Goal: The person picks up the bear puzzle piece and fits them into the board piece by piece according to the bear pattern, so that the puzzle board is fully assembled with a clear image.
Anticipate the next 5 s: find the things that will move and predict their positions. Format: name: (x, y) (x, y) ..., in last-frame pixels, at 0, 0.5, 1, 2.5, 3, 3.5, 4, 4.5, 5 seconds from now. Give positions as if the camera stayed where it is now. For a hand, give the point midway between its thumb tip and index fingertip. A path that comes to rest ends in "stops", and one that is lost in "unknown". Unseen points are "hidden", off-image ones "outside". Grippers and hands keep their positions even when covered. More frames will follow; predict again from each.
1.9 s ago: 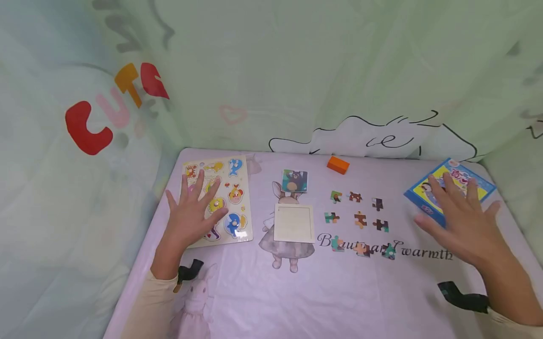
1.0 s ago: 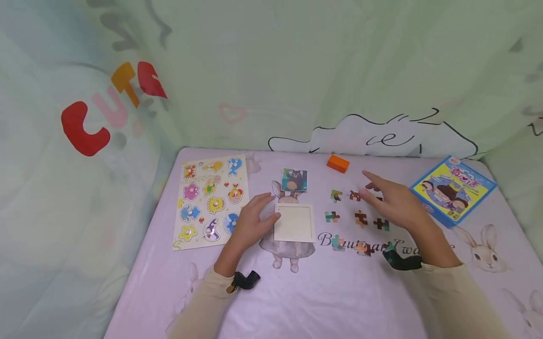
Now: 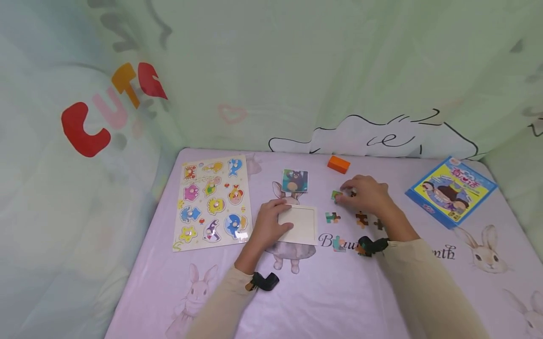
green corner puzzle piece: (337, 196) (338, 195) (333, 197) (297, 210) (291, 212) (288, 212) stops
right hand: (350, 195) (351, 197) (346, 195) (312, 208) (308, 208) (305, 210) (304, 210) (306, 211) (307, 214)

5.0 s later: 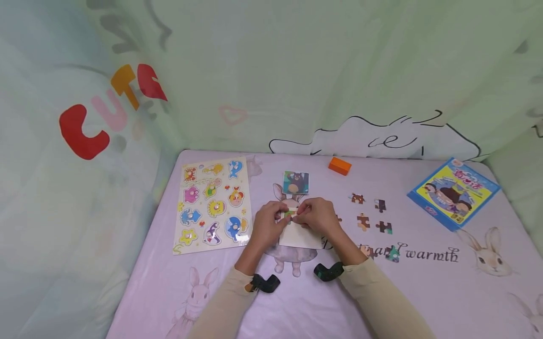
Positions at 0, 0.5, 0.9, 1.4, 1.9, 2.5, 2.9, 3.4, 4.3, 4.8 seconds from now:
bear face puzzle piece: (357, 199) (357, 199) (357, 198) (356, 198) (357, 199) (357, 199) (357, 198) (356, 199) (348, 201) (331, 206)
right hand: (309, 216) (311, 212) (334, 203) (368, 198) (372, 194) (372, 194) (371, 198) (371, 198) (365, 199) (347, 204)

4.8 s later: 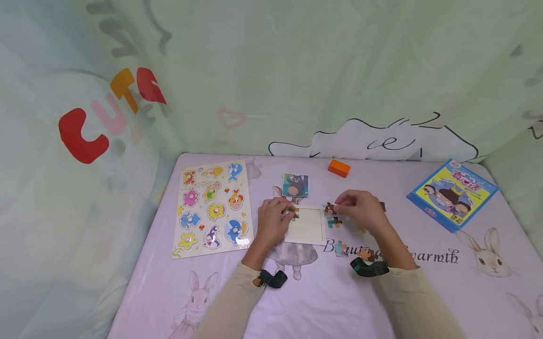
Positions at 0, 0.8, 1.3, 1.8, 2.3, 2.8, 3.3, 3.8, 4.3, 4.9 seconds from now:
bear face puzzle piece: (331, 208) (309, 213) stops
right hand: (347, 205) (326, 209) (321, 209) (319, 209) (319, 209) (318, 209) (318, 210) (325, 206) (351, 205) (374, 207)

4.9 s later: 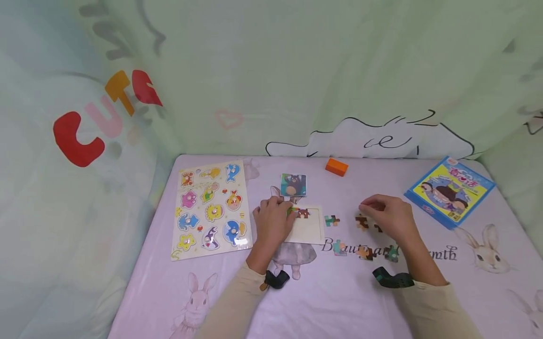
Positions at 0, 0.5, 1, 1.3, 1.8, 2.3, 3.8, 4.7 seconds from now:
dark purple corner puzzle piece: (378, 205) (378, 205) (378, 205) (378, 204) (378, 204) (378, 204) (313, 212) (313, 213)
right hand: (372, 206) (381, 205) (388, 205) (393, 206) (393, 204) (393, 202) (329, 209) (327, 211)

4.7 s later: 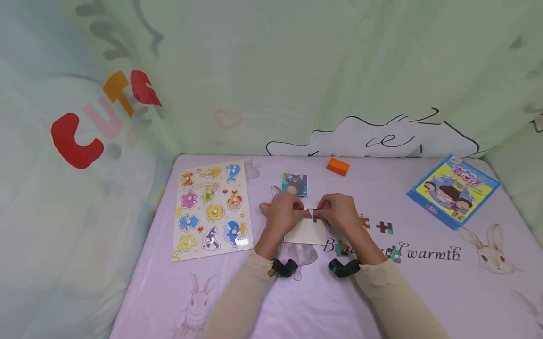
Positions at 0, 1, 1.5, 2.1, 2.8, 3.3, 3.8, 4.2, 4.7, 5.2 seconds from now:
teal and brown edge puzzle piece: (333, 221) (333, 221) (333, 221) (333, 221) (333, 220) (333, 220) (320, 216) (299, 219) (294, 220) (294, 221)
left hand: (316, 210) (320, 211) (306, 206) (302, 207) stops
right hand: (328, 211) (328, 214) (329, 210) (329, 210) (345, 215) (346, 219) (334, 214) (317, 217) (311, 218) (310, 217)

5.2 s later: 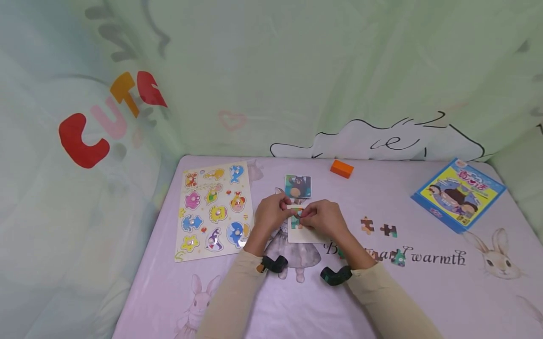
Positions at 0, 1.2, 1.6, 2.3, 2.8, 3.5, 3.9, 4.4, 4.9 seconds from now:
orange and brown bear belly puzzle piece: (367, 225) (367, 225) (367, 225) (367, 225) (367, 225) (366, 223) (367, 222) (362, 220) (333, 223)
right hand: (313, 219) (316, 219) (316, 220) (322, 215) (365, 214) (377, 224) (378, 224) (374, 222) (346, 216)

